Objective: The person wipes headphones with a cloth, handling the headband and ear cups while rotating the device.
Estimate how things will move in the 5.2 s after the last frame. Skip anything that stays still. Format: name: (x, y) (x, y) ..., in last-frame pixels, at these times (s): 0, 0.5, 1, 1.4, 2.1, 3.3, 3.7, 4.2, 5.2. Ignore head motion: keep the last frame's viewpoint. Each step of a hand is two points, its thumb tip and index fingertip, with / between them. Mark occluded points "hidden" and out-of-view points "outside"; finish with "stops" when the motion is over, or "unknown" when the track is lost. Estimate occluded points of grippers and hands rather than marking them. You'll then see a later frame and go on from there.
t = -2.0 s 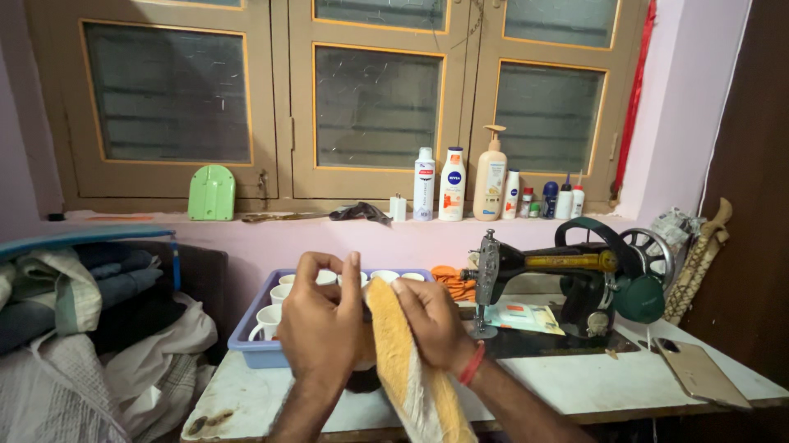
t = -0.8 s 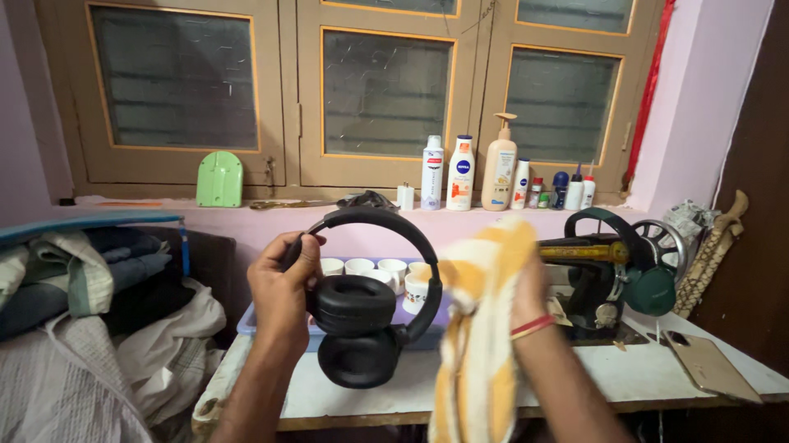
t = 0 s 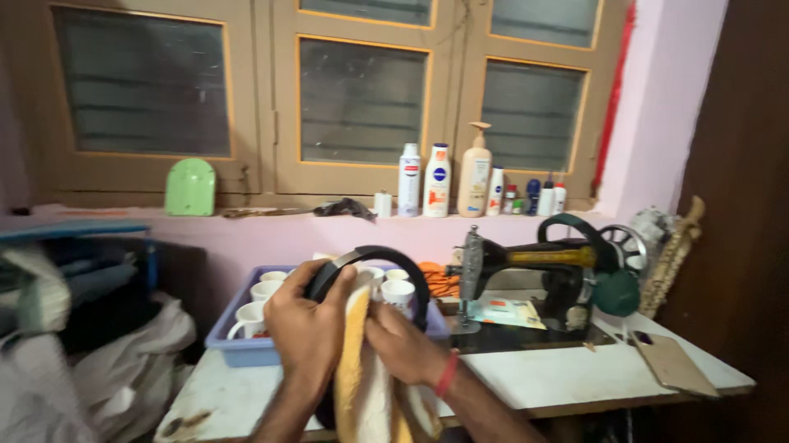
black over-ear headphones: (364, 308) (338, 317) (329, 324) (353, 298) (368, 300) (396, 329) (371, 327) (361, 302) (399, 266)
yellow and white striped towel: (366, 375) (342, 358) (365, 370) (352, 381) (369, 398) (392, 393) (406, 372) (487, 403) (472, 375)
left hand: (348, 270)/(332, 266) (314, 260)/(301, 261) (315, 260)/(298, 256) (320, 256)/(312, 255) (336, 259)/(333, 261) (365, 271)/(359, 291) (354, 263)/(344, 282) (318, 244)/(313, 267) (340, 301)/(336, 238)
right hand: (362, 314)/(346, 290) (351, 337)/(341, 325) (369, 321)/(359, 317) (350, 346)/(341, 334) (363, 327)/(356, 308) (367, 374)/(362, 319) (414, 297)/(398, 300) (432, 312)/(443, 296) (454, 250)/(463, 264)

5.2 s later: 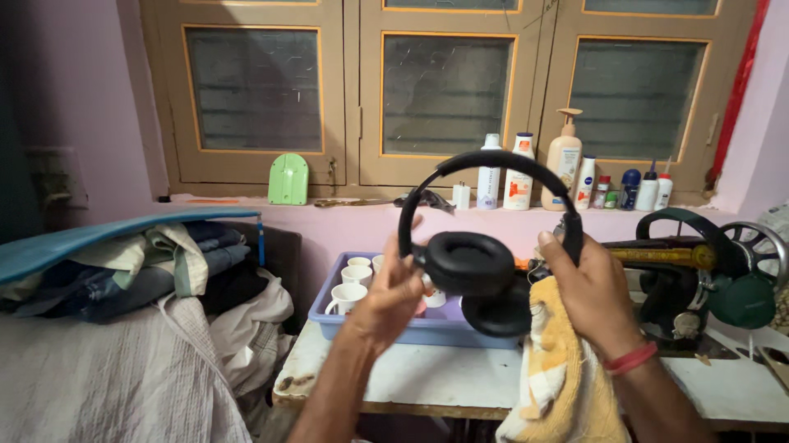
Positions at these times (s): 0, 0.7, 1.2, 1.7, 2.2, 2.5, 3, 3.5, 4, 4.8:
black over-ear headphones: (483, 252) (463, 256) (484, 260) (498, 261) (475, 265) (469, 298) (456, 326) (448, 323) (435, 344) (459, 332)
yellow and white striped towel: (557, 369) (536, 367) (560, 361) (586, 363) (546, 364) (575, 374) (548, 384) (553, 374) (547, 369) (538, 398)
left hand: (428, 281)/(422, 222) (473, 295)/(449, 234) (483, 338)/(466, 242) (457, 338)/(453, 264) (413, 257)/(429, 256) (417, 253)/(424, 271) (467, 281)/(444, 279) (438, 266)/(424, 273) (448, 258)/(435, 283) (407, 246)/(402, 275)
right hand: (542, 240)/(550, 255) (514, 252)/(508, 275) (537, 237)/(536, 257) (550, 230)/(549, 254) (530, 247)/(527, 261) (521, 258)/(551, 238) (480, 274)/(471, 254) (503, 268)/(505, 250) (493, 273)/(491, 254) (487, 304)/(504, 295)

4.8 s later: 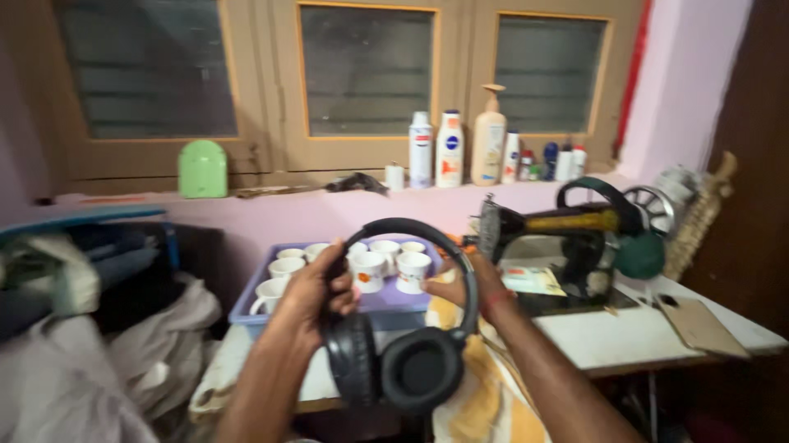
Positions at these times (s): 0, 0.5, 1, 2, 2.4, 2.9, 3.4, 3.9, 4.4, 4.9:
black over-ear headphones: (397, 322) (394, 323) (395, 324) (387, 326) (385, 333) (344, 332) (362, 323) (370, 314) (398, 305) (426, 262)
yellow and white striped towel: (478, 375) (492, 357) (487, 357) (489, 340) (493, 299) (476, 357) (476, 354) (435, 321) (418, 314) (459, 350)
left hand: (338, 239)/(336, 270) (344, 241)/(351, 267) (347, 239)/(353, 265) (342, 238)/(342, 266) (344, 243)/(346, 269) (318, 240)/(317, 266) (306, 237)/(312, 261) (326, 237)/(336, 256) (364, 251)/(379, 267) (417, 256)/(430, 258)
right hand: (427, 289)/(443, 278) (464, 232)/(466, 225) (443, 260)/(449, 257) (464, 247)/(455, 230) (511, 159)/(529, 138) (436, 288)/(427, 278) (437, 273)/(434, 259) (412, 212)/(411, 196) (392, 245)/(388, 245) (446, 239)/(427, 241)

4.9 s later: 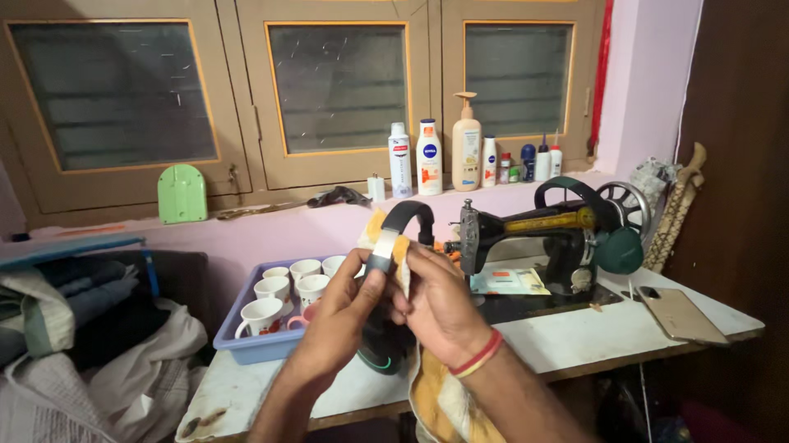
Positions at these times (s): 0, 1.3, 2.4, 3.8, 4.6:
black over-ear headphones: (392, 277) (361, 279) (343, 301) (321, 274) (351, 270)
yellow and white striped towel: (432, 363) (413, 350) (394, 367) (403, 357) (434, 349)
left hand: (382, 273)/(396, 273) (339, 253)/(342, 289) (315, 265)/(341, 264) (407, 304)/(408, 287) (397, 283)/(403, 294)
right hand: (411, 252)/(393, 256) (407, 237)/(386, 264) (387, 281)/(377, 291) (419, 251)/(399, 265) (424, 235)/(419, 242)

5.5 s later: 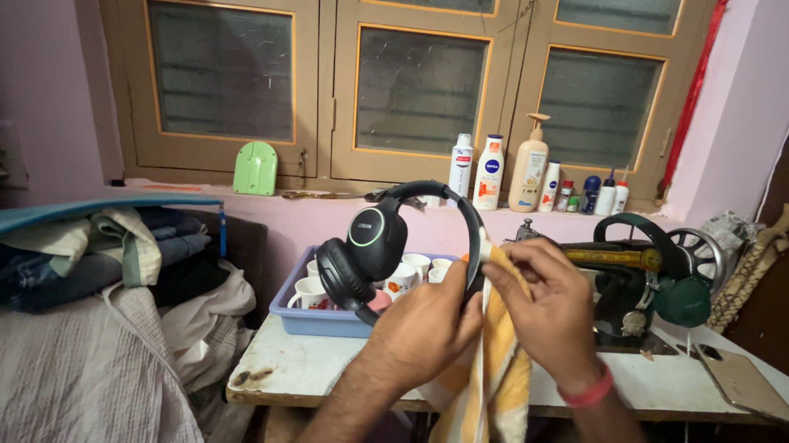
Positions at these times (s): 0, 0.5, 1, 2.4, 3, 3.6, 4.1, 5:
black over-ear headphones: (397, 246) (445, 265) (411, 237) (408, 260) (429, 266) (433, 253) (442, 266) (436, 252)
yellow and white striped towel: (491, 357) (500, 354) (501, 355) (471, 357) (475, 365) (498, 358) (461, 366) (464, 370)
left hand: (480, 303)/(460, 281) (487, 295)/(488, 285) (489, 312)/(467, 295) (469, 325)/(450, 303) (478, 310)/(457, 313) (459, 332)/(450, 322) (468, 306)/(448, 278) (404, 308)/(434, 299)
right hand: (490, 270)/(495, 254) (511, 265)/(526, 233) (504, 276)/(513, 250) (460, 270)/(473, 244) (504, 244)/(476, 267) (515, 245)/(490, 252) (476, 254)/(456, 262) (475, 264)/(460, 280)

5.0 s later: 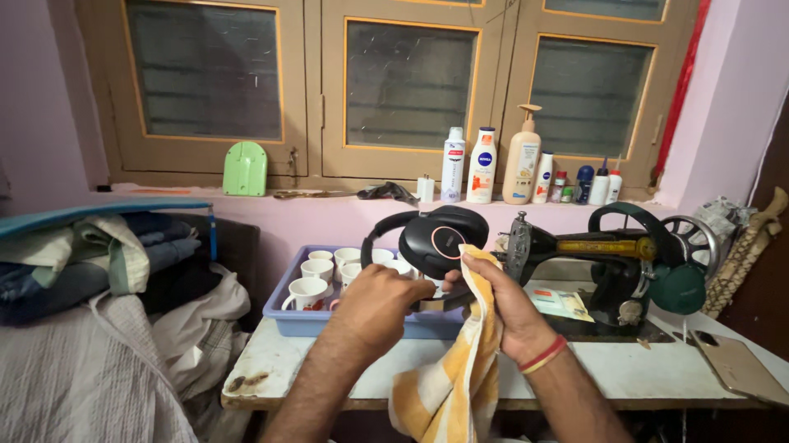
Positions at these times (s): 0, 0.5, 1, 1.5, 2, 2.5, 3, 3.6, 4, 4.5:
black over-ear headphones: (432, 246) (416, 241) (428, 245) (458, 253) (432, 256) (445, 269) (449, 281) (443, 269) (419, 265) (409, 270)
yellow and white striped towel: (462, 363) (462, 363) (464, 371) (473, 367) (486, 365) (502, 358) (519, 357) (483, 354) (456, 351) (462, 346)
left hand: (400, 303)/(431, 293) (407, 248)/(399, 256) (441, 277)/(416, 225) (447, 250)/(420, 265) (398, 233)/(365, 263) (360, 221)/(355, 260) (367, 228)/(366, 261) (395, 251)/(376, 245) (460, 304)/(396, 202) (412, 266)/(395, 216)
right hand: (470, 257)/(456, 273) (441, 284)/(432, 281) (433, 299)/(444, 259) (449, 307)/(444, 273) (474, 279)/(473, 249) (520, 250)/(495, 239) (523, 269)/(499, 232) (508, 235)/(474, 242) (456, 254)/(446, 252) (446, 246)/(450, 260)

